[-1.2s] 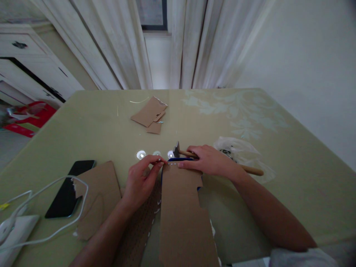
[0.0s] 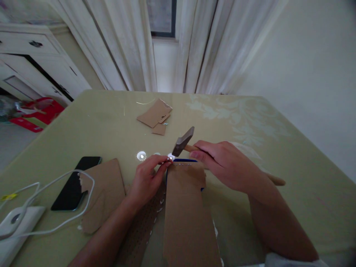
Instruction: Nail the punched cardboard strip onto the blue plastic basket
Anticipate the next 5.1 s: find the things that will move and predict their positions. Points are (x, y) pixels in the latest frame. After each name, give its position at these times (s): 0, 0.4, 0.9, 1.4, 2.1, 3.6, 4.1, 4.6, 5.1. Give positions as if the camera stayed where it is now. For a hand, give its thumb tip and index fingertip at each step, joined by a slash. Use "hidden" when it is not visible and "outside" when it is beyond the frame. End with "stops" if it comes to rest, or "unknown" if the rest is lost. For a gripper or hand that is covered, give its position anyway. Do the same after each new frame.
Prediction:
wooden-handled hammer: (220, 158) (220, 165) (222, 165) (223, 165) (222, 166) (217, 154) (212, 153) stops
right hand: (192, 150)/(197, 160) (181, 160)/(191, 166) (183, 158)/(192, 166) (183, 159)/(192, 166) (183, 161)/(189, 167) (189, 163)/(199, 156) stops

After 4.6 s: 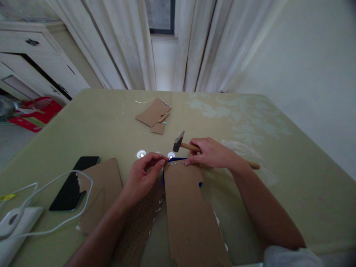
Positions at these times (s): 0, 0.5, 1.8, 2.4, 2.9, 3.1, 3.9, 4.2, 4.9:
wooden-handled hammer: (212, 153) (212, 153) (214, 164) (217, 167) (217, 163) (217, 165) (211, 165) (210, 165) (214, 161)
left hand: (165, 160)/(166, 161) (164, 162)/(166, 163) (164, 165)/(168, 166) (163, 166)/(169, 168) (164, 166)/(169, 168) (169, 172)/(169, 166) (172, 175)/(169, 164) (172, 175)/(169, 163) (175, 176)/(173, 161)
right hand: (184, 162)/(196, 155) (185, 162)/(196, 155) (181, 159)/(192, 166) (181, 162)/(192, 170) (182, 158)/(195, 167) (182, 161)/(192, 169) (176, 166)/(184, 169) (177, 166)/(184, 168) (184, 159)/(192, 165)

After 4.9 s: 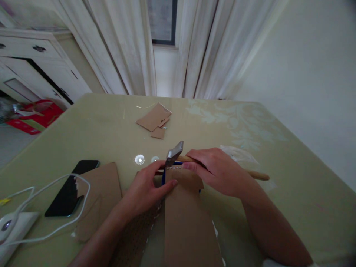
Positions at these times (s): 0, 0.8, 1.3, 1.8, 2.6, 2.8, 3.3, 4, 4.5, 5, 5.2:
wooden-handled hammer: (212, 165) (213, 164) (211, 166) (213, 165) (220, 162) (223, 162) (232, 161) (212, 163) (234, 176) (225, 178) (228, 179)
cardboard strip with a row of nail holes: (187, 217) (185, 214) (185, 214) (184, 214) (186, 212) (187, 211) (187, 210) (188, 211) (188, 207) (186, 209) (186, 204)
left hand: (175, 180)/(172, 165) (178, 187)/(172, 163) (178, 186)/(172, 163) (176, 185)/(172, 164) (177, 179)/(172, 164) (178, 178)/(172, 164) (178, 177)/(173, 164) (178, 177)/(173, 163) (176, 172)/(172, 159) stops
right hand: (183, 163)/(191, 170) (184, 161)/(193, 168) (178, 163)/(188, 169) (182, 161)/(190, 169) (188, 158)/(194, 166) (191, 159)/(198, 167) (199, 155)/(208, 165) (185, 159)/(192, 167) (214, 157)/(210, 155) (210, 161)/(205, 158) (213, 163)/(208, 159)

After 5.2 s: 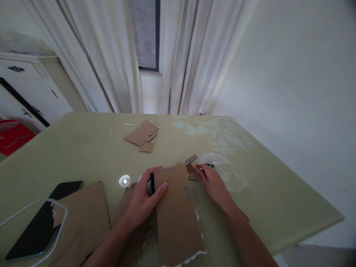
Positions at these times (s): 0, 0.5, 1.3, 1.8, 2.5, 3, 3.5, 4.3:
cardboard strip with a row of nail holes: (176, 212) (175, 208) (179, 218) (179, 219) (182, 218) (178, 225) (175, 227) (175, 229)
left hand: (165, 181)/(161, 170) (162, 181)/(159, 170) (153, 202)/(164, 184) (151, 197)/(157, 188) (159, 191)/(167, 183) (165, 196)/(172, 189) (166, 198)/(171, 194) (168, 196)/(170, 194)
right hand: (198, 171)/(194, 168) (199, 175)/(197, 176) (191, 200)/(185, 202) (195, 216)/(191, 219) (188, 191)/(181, 186) (184, 195)/(176, 195) (182, 199)/(171, 198) (182, 202)/(170, 199)

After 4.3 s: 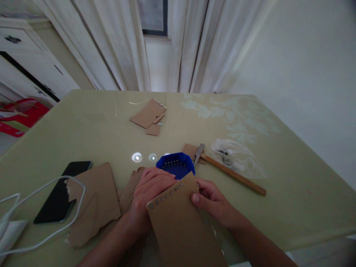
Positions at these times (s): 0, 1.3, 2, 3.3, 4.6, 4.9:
cardboard strip with a row of nail holes: (183, 224) (205, 223) (205, 222) (201, 221) (200, 221) (195, 221)
thin steel nail: hidden (179, 187) (178, 180) (157, 165) (132, 159) (132, 159)
thin steel nail: hidden hidden hidden hidden (177, 185) (147, 166)
left hand: (176, 191)/(178, 186) (170, 185)/(175, 185) (170, 187)/(177, 179) (156, 166)/(159, 162) (170, 193)/(177, 195) (143, 168)/(145, 167)
right hand: (192, 197)/(178, 189) (203, 185)/(205, 179) (198, 178)/(200, 178) (201, 183)/(203, 184) (196, 182)/(196, 186) (194, 183)/(196, 188)

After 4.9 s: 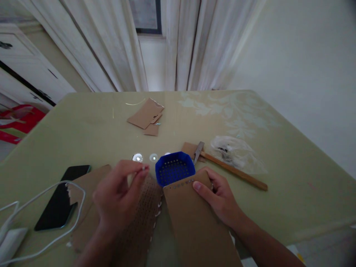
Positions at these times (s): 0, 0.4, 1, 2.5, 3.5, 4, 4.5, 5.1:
cardboard strip with a row of nail holes: (197, 221) (199, 221) (198, 225) (197, 227) (200, 225) (201, 227) (196, 225) (198, 227)
thin steel nail: (146, 168) (130, 159) stops
thin steel nail: hidden hidden hidden (176, 195) (181, 187) hidden hidden (131, 161)
left hand: (142, 169)/(144, 169) (126, 156)/(126, 159) (175, 191)/(181, 185) (175, 193)/(177, 193) (173, 193)/(180, 194) unknown
right hand: (194, 182)/(197, 187) (196, 181)/(198, 185) (201, 185)/(200, 185) (197, 190)/(202, 193) (196, 186)/(199, 191) (195, 198)/(198, 201) (197, 188)/(201, 194) (200, 186)/(203, 189)

